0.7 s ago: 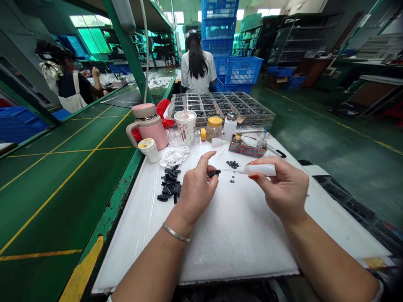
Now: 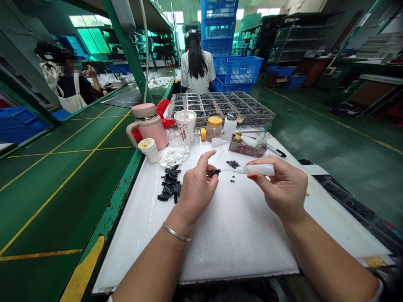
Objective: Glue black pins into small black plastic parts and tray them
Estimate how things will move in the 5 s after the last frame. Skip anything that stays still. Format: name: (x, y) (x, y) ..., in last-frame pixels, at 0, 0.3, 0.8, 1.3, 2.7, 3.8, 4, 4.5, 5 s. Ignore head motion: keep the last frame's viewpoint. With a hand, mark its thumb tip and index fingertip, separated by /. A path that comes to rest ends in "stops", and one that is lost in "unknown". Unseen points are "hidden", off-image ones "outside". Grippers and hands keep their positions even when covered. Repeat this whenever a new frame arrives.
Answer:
white glue bottle: (258, 169) (265, 166) (250, 166) (249, 170) (275, 159) (261, 171) (255, 177) (253, 181) (252, 181)
small black plastic part: (213, 172) (214, 172) (223, 169) (227, 174) (251, 160) (237, 174) (231, 180) (229, 189) (228, 189)
left hand: (214, 175)/(216, 153) (215, 175)/(216, 153) (226, 173)/(211, 151) (230, 177)/(211, 150) (229, 171)/(220, 157) (226, 171)/(221, 169) (222, 175)/(217, 171) (226, 182)/(218, 182) (226, 181)/(218, 179)
right hand: (247, 172)/(251, 167) (255, 166)/(257, 163) (236, 172)/(238, 169) (233, 174)/(233, 178) (255, 158)/(254, 163) (240, 174)/(242, 177) (236, 180)/(238, 183) (234, 187)/(236, 193) (235, 187)/(238, 192)

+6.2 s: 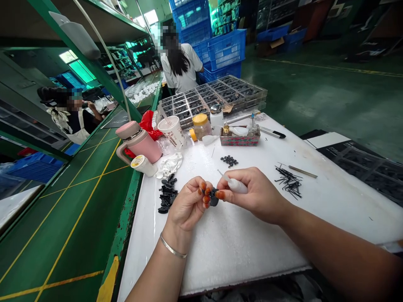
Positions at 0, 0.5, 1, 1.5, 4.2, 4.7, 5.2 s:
white glue bottle: (236, 185) (234, 187) (234, 188) (234, 186) hidden outside (380, 176)
left hand: (208, 188)/(202, 189) (211, 192)/(207, 191) (213, 194)/(207, 196) (214, 195)/(211, 197) unknown

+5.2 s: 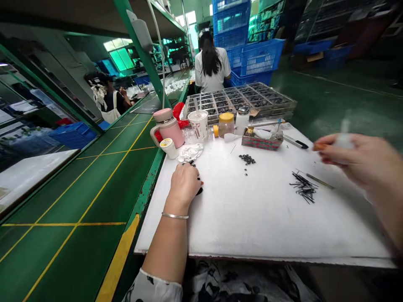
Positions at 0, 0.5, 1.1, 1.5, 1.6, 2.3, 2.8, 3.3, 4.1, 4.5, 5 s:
white glue bottle: (402, 198) (299, 152) (294, 175) (304, 171) (305, 172) (246, 158) (242, 167) (240, 172) (252, 153) (265, 150) (260, 154)
small black plastic part: hidden (197, 172) (213, 164) (218, 161) (217, 162) (216, 166) (220, 168) (222, 166) (220, 167) stops
left hand: (199, 179)/(198, 176) (200, 173)/(202, 173) (211, 159)/(212, 159) (219, 166)/(215, 159) (219, 166)/(216, 157) (218, 165)/(216, 162) (221, 167)/(218, 163) (226, 172)/(223, 166) (223, 168)/(214, 156) (224, 169)/(215, 156) (225, 170)/(217, 155)

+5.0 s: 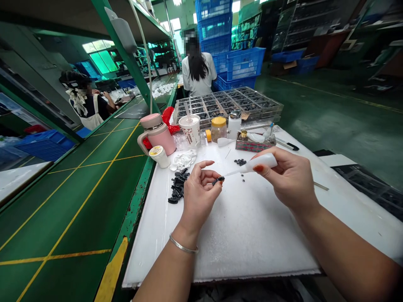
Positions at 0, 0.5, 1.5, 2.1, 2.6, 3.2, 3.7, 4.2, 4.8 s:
white glue bottle: (261, 162) (262, 162) (245, 177) (305, 139) (297, 144) (257, 178) (254, 184) (253, 178) (250, 181)
small black plastic part: (219, 180) (218, 180) (227, 178) (276, 145) (269, 150) (238, 191) (234, 197) (238, 192) (237, 195)
tiny round black piece: (243, 180) (243, 180) (243, 180) (243, 180) (246, 178) (227, 185) hidden hidden hidden
left hand: (224, 181)/(214, 164) (224, 180)/(214, 164) (231, 182)/(214, 162) (241, 181)/(246, 182) (244, 177)/(248, 178) (223, 183)/(218, 180) (230, 191)/(222, 190) (228, 187)/(222, 187) (231, 188)/(223, 190)
right hand: (251, 164)/(253, 163) (252, 164)/(254, 164) (230, 179)/(232, 183) (285, 143)/(287, 151) (275, 146)/(277, 156) (238, 188)/(246, 194) (237, 196)/(243, 201) (239, 185)/(248, 194) (238, 189)/(246, 197)

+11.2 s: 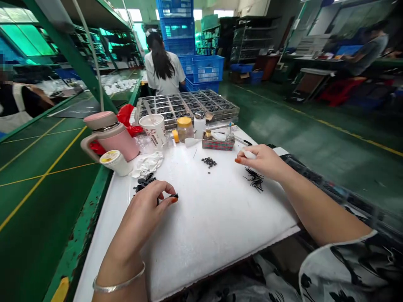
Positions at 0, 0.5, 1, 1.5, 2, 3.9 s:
white glue bottle: (249, 154) (237, 155) (221, 157) (211, 170) (215, 177) (207, 173)
small black plastic part: (173, 197) (169, 181) (179, 189) (183, 184) (185, 183) (191, 187)
left hand: (175, 197)/(175, 196) (174, 186)/(173, 175) (181, 186)/(181, 179) (185, 186)/(181, 180) (189, 188)/(188, 184) (186, 191)/(181, 183)

